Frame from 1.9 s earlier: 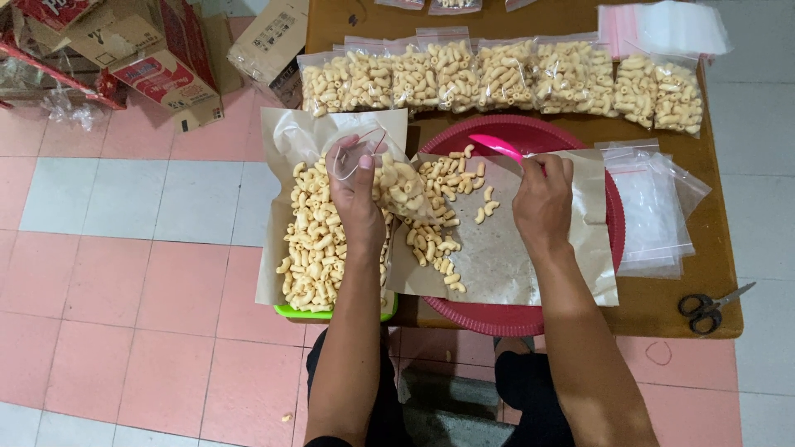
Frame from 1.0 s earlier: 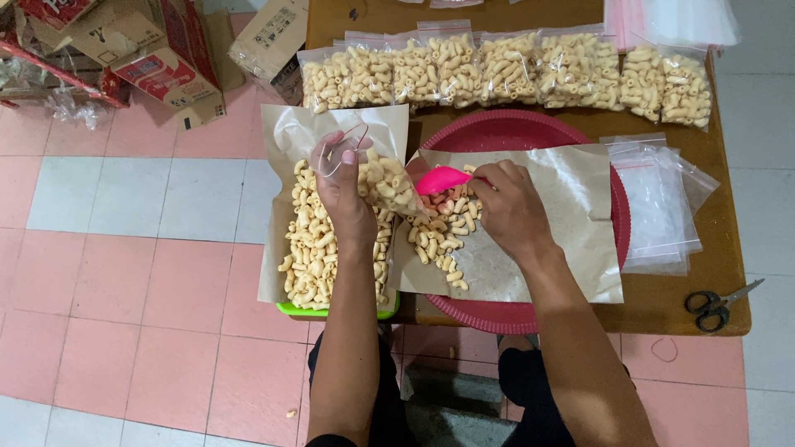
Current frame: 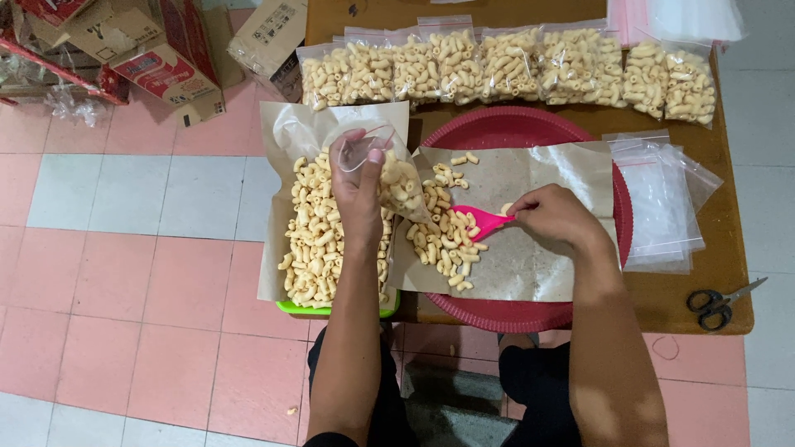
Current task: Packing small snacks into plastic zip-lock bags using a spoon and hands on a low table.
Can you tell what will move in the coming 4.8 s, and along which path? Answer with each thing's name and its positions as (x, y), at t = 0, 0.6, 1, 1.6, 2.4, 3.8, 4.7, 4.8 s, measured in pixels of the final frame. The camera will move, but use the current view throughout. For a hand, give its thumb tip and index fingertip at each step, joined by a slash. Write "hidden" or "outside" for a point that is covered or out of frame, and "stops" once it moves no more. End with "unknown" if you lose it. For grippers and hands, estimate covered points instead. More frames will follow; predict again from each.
pink plastic spoon: (484, 221) (555, 154) (547, 147) (575, 185) (537, 173) (522, 209) stops
clear zip-lock bag of snacks: (390, 174) (474, 196) (482, 195) (438, 178) (458, 195) (488, 206) (490, 225) (485, 228)
left hand: (377, 152)/(362, 135) (492, 203)/(472, 174) (502, 206)/(482, 168) (439, 167)/(417, 139) (479, 197)/(462, 166) (496, 188)/(477, 167) (494, 194)/(479, 176) (487, 192)/(477, 180)
right hand: (516, 214)/(508, 217) (616, 182)/(602, 161) (594, 166)/(598, 152) (621, 202)/(612, 190) (596, 187)/(584, 174) (507, 196)/(501, 180) (520, 165)/(510, 187) (511, 169)/(507, 198)

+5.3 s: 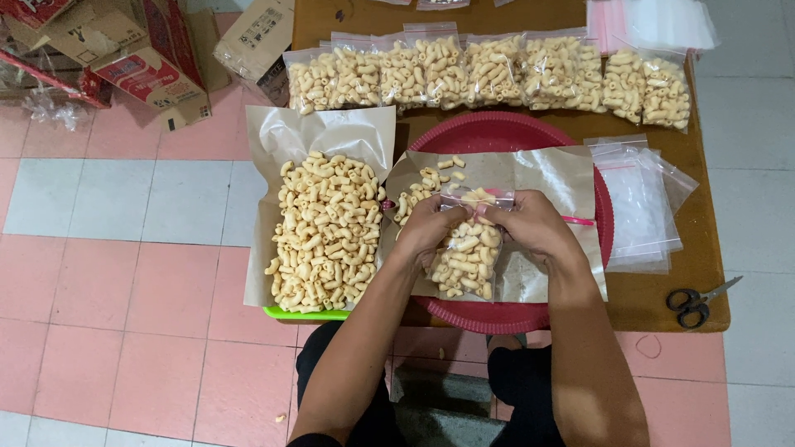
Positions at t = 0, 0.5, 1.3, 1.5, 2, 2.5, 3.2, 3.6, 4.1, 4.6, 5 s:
clear zip-lock bag of snacks: (470, 246) (470, 246) (469, 245) (469, 245) (468, 240) (466, 226) (475, 224) (475, 230) stops
left hand: (474, 211)/(468, 205) (469, 205)/(466, 208) (465, 204)/(464, 205) (464, 203)/(464, 205) (450, 185)/(460, 194) (448, 180)/(466, 192) (466, 189)/(472, 193) (465, 196)/(464, 201) (467, 194)/(472, 195) (462, 195)/(468, 197) (469, 202)/(470, 203)
right hand: (477, 206)/(476, 206) (473, 210)/(481, 215) (486, 205)/(489, 212) (486, 204)/(485, 209) (488, 202)/(486, 195) (502, 191)/(507, 169) (492, 205)/(490, 179) (487, 208)/(485, 177) (488, 204)/(484, 177) (479, 206)/(479, 171) (484, 207)/(480, 179)

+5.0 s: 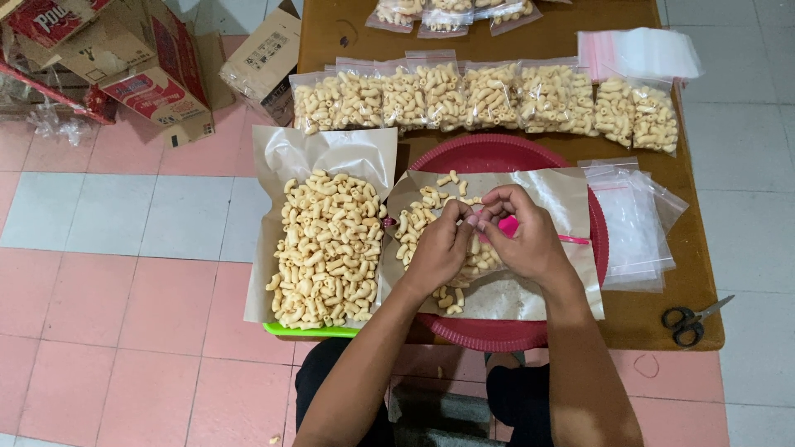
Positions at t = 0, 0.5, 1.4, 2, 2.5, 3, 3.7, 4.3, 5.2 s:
clear zip-lock bag of snacks: (477, 248) (463, 250) (462, 252) (459, 251) (450, 239) (449, 237) (469, 247) (448, 221) (469, 189)
left hand: (471, 219)/(472, 221) (456, 209)/(452, 215) (447, 205)/(450, 211) (446, 207)/(446, 205) (428, 198)/(430, 197) (414, 195)/(419, 198) (463, 212)/(462, 208) (422, 193)/(428, 191) (416, 188)/(428, 175)
right hand: (485, 225)/(482, 198) (476, 235)/(478, 212) (487, 235)/(489, 191) (477, 242)/(471, 204) (487, 246)/(475, 228) (487, 232)/(483, 209) (484, 217)/(481, 211) (470, 239)/(476, 194) (508, 218)/(510, 182)

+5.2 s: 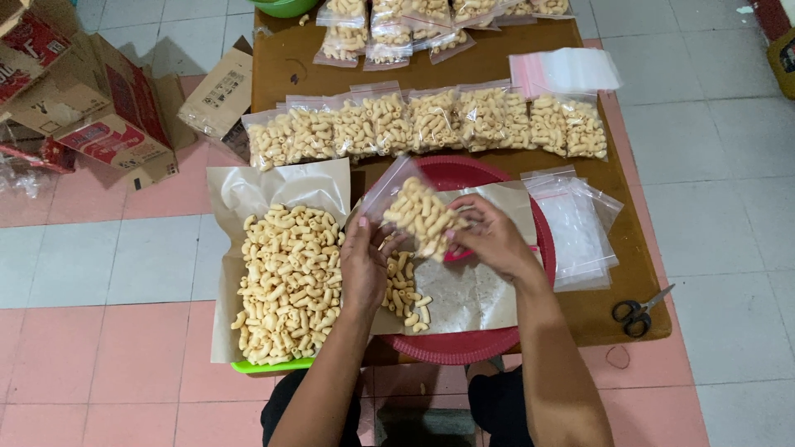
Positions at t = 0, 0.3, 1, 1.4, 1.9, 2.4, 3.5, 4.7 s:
clear zip-lock bag of snacks: (416, 211) (520, 154) (543, 107) (532, 104) stops
clear zip-lock bag: hidden hidden hidden hidden hidden (576, 241) (579, 240) (404, 251)
left hand: (363, 217)/(374, 203) (362, 223)/(361, 204) (314, 227)/(316, 213) (306, 224)/(328, 257) (348, 369)/(343, 342) (342, 376)/(341, 355) (345, 366)/(340, 343) (382, 240)/(373, 229)
right hand: (452, 236)/(451, 202) (531, 186)/(551, 166) (551, 126)/(580, 109) (600, 224)/(612, 215) (588, 269)/(607, 258) (581, 275)/(592, 266) (581, 274)/(583, 277) (429, 230)/(432, 233)

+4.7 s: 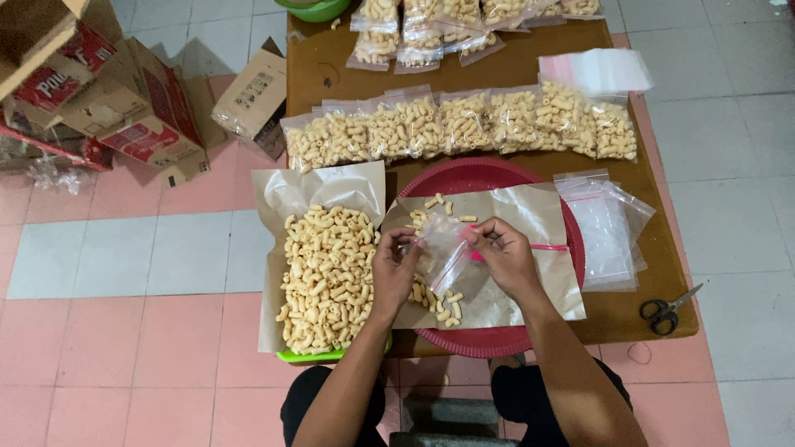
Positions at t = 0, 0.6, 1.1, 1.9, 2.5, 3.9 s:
clear zip-lock bag: (443, 252) (439, 251) (445, 252) (435, 237) (450, 243) (449, 243)
left hand: (423, 242)/(415, 231) (410, 236)/(403, 240) (409, 233)/(407, 236) (457, 267)/(439, 259) (436, 250)/(439, 258) (402, 235)/(402, 224)
right hand: (469, 233)/(470, 236) (455, 244)/(457, 236) (461, 241)/(471, 240) (452, 250)/(451, 235) (462, 239)/(457, 229) (492, 238)/(492, 226)

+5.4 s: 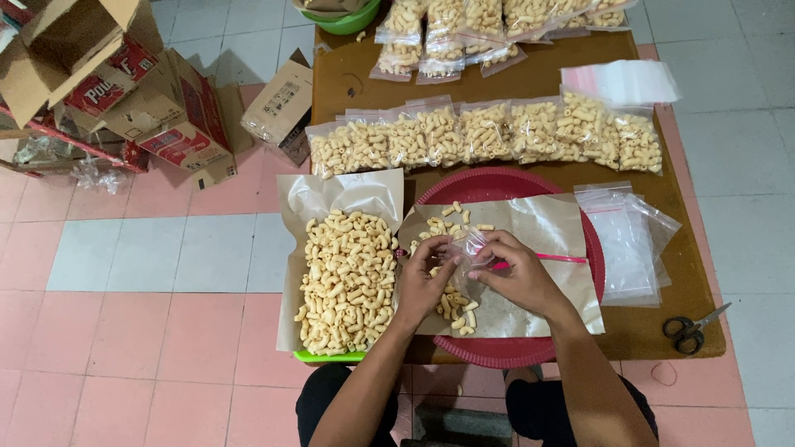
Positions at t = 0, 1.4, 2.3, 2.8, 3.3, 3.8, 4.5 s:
pink plastic spoon: (504, 257) (504, 257) (507, 252) (537, 292) (472, 285) (481, 262) (480, 268)
clear zip-lock bag: (465, 257) (460, 292) (399, 266) (402, 265) (401, 263) (432, 279) (458, 274)
left hand: (458, 257)/(449, 235) (453, 256)/(473, 250) (374, 226)/(407, 222) (386, 240)/(407, 221) (384, 234)/(405, 218) (460, 286)/(437, 242) (486, 298)/(460, 239)
right hand: (471, 276)/(476, 262) (471, 272)/(481, 278) (546, 259)/(546, 247) (582, 290)/(573, 286) (500, 282)/(501, 285) (511, 267)/(504, 263) (504, 273)/(503, 267)

